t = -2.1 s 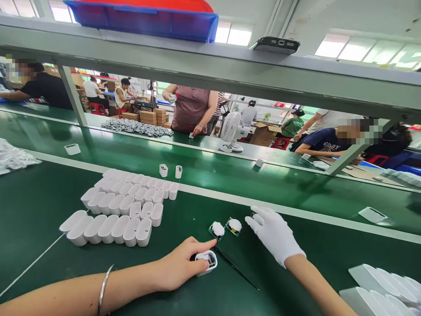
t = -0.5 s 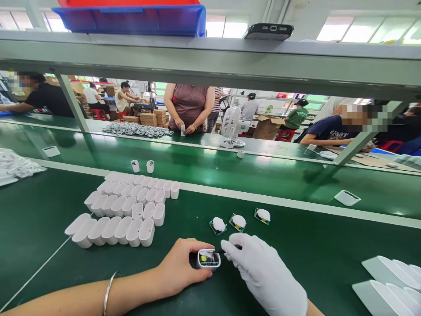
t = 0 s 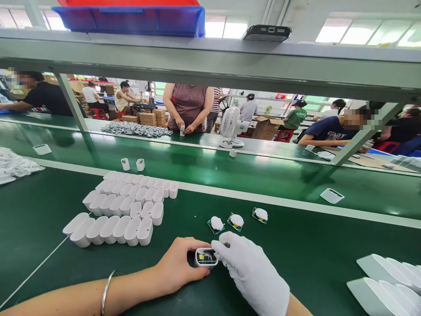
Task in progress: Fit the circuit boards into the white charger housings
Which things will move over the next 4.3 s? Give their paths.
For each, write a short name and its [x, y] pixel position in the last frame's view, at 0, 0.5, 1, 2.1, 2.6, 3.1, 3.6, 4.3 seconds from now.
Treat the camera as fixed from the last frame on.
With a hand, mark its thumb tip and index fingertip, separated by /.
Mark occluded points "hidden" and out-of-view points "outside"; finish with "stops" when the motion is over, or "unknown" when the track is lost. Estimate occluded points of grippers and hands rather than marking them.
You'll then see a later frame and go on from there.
white charger housing: [207, 257] [208, 258] [207, 258] [212, 284] [219, 247] [228, 175] [225, 179] [225, 179]
black tweezers: [217, 248] [217, 250] [216, 251] [237, 262] stops
green circuit board with white top: [261, 214] [261, 214] [261, 214] [261, 214] [261, 214] [261, 214] [261, 214] [268, 222]
left hand: [207, 270]/[216, 252] [208, 270]/[215, 253] [208, 270]/[216, 253] [215, 284]/[224, 272] [210, 266]/[217, 244] [188, 226]/[193, 209] [171, 204]/[173, 192] [201, 254]/[204, 233]
right hand: [231, 250]/[222, 255] [232, 248]/[227, 256] [234, 251]/[226, 256] [204, 273]/[204, 275] [215, 251]/[212, 254] [227, 172]/[229, 173] [250, 197]/[250, 191] [264, 223]/[263, 220]

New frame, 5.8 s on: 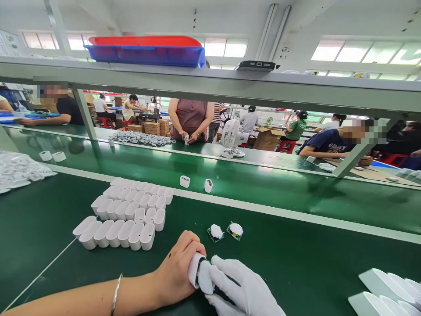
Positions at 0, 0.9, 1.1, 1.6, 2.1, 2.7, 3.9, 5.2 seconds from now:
white charger housing: [196, 269] [197, 270] [196, 272] [204, 291] [201, 256] [201, 255] [203, 257] [203, 259]
black tweezers: [236, 272] [236, 272] [236, 272] [236, 272] [227, 270] [218, 253] stops
green circuit board with white top: [206, 276] [206, 276] [202, 274] [206, 292] [202, 258] stops
left hand: [196, 266]/[203, 257] [200, 265]/[205, 257] [202, 265]/[205, 257] outside/[222, 272] [214, 279]/[214, 250] [207, 275]/[211, 249] [205, 273]/[210, 251] [203, 273]/[211, 256]
right hand: [210, 284]/[204, 271] [210, 282]/[202, 267] [208, 287]/[198, 267] [201, 287]/[208, 282] [236, 268]/[232, 266] [243, 253]/[224, 250] [234, 248]/[222, 254] [237, 256]/[223, 257]

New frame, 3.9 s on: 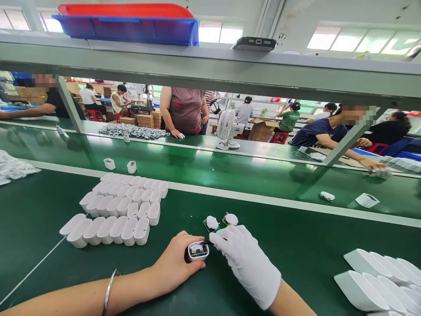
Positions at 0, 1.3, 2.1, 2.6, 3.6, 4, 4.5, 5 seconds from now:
white charger housing: [198, 251] [198, 253] [198, 259] [202, 271] [216, 181] [201, 178] stops
black tweezers: [209, 243] [211, 244] [219, 240] [229, 247] stops
green circuit board with white top: [198, 251] [198, 252] [199, 257] [203, 271] hidden hidden hidden hidden
green circuit board with white top: [326, 197] [326, 197] [326, 197] [326, 197] hidden hidden [252, 199] [255, 216]
left hand: [201, 264]/[206, 242] [200, 264]/[207, 247] [204, 269]/[211, 246] [206, 271]/[217, 259] [161, 226]/[174, 215] [186, 249]/[196, 233] [189, 246]/[193, 224] [194, 252]/[200, 229]
right hand: [230, 238]/[218, 245] [233, 246]/[219, 248] [231, 238]/[223, 242] [199, 274]/[196, 261] [229, 177]/[232, 182] [236, 181]/[243, 174] [243, 198]/[247, 196] [251, 216]/[253, 208]

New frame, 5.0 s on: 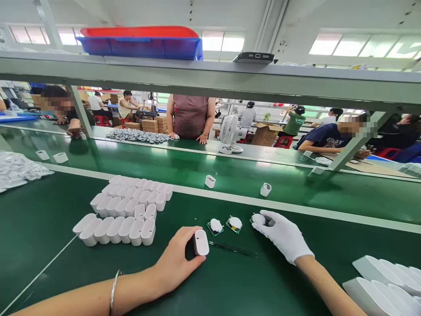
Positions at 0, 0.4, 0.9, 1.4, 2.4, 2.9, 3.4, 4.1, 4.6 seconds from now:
white charger housing: [201, 243] [204, 245] [204, 244] [204, 247] [209, 256] [205, 250] [208, 251] stops
black tweezers: [233, 249] hidden hidden hidden [222, 245] [218, 247] stops
green circuit board with white top: [259, 219] [216, 244] [213, 244] [211, 247] [209, 258] [205, 250] stops
left hand: [198, 253]/[203, 230] [202, 259]/[211, 234] [199, 258]/[211, 235] [200, 260]/[213, 237] [205, 282]/[213, 242] [203, 267]/[211, 231] stops
right hand: [254, 219]/[256, 212] [223, 252]/[220, 245] [217, 253]/[208, 240] [215, 256]/[205, 242] [230, 243]/[225, 245] [237, 244]/[226, 249] [234, 242]/[222, 248] [232, 243]/[223, 251] [228, 243]/[221, 250]

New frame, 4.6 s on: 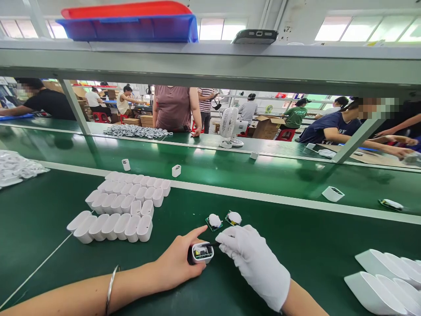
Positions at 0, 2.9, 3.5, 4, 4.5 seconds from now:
white charger housing: [202, 253] [235, 181] [215, 175] stops
white charger housing: hidden hidden [186, 225] [194, 235] [190, 245]
black tweezers: [213, 244] [206, 267] stops
green circuit board with white top: [234, 218] [234, 218] [233, 217] [227, 229] [209, 250]
left hand: [202, 264]/[209, 228] [153, 210]/[161, 200] [185, 228]/[187, 225] [191, 245]/[200, 222] [199, 251]/[201, 241]
right hand: [227, 239]/[220, 246] [235, 175]/[237, 174] [234, 222]/[231, 208] [231, 234]/[228, 228] [216, 255]/[210, 249]

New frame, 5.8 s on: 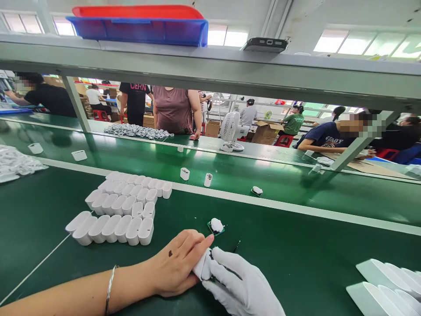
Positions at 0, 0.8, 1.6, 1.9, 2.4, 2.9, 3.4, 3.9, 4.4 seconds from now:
white charger housing: [203, 264] [210, 276] [209, 255] [209, 257] [213, 267] [217, 260] [247, 223] [244, 187] [230, 183]
white charger housing: hidden hidden hidden hidden hidden hidden [164, 190] [205, 250] [201, 250]
black tweezers: [237, 247] hidden [224, 273] [229, 267] [228, 270] [225, 273] [222, 278] stops
green circuit board with white top: [208, 268] [210, 280] [208, 253] [208, 257] [211, 269] [218, 261] hidden hidden hidden
left hand: [195, 268]/[212, 235] [215, 300]/[220, 252] [205, 262]/[211, 251] [203, 263]/[210, 253] [208, 268]/[215, 258] [208, 262]/[213, 249] [162, 198]/[166, 193] [202, 272]/[200, 262] [203, 270]/[204, 238]
right hand: [206, 278]/[200, 260] [205, 265]/[200, 267] [237, 266]/[236, 275] [239, 264]/[233, 267] [208, 262]/[213, 274] [210, 263]/[209, 260] [243, 217]/[244, 218] [238, 181]/[241, 187] [214, 229]/[216, 209]

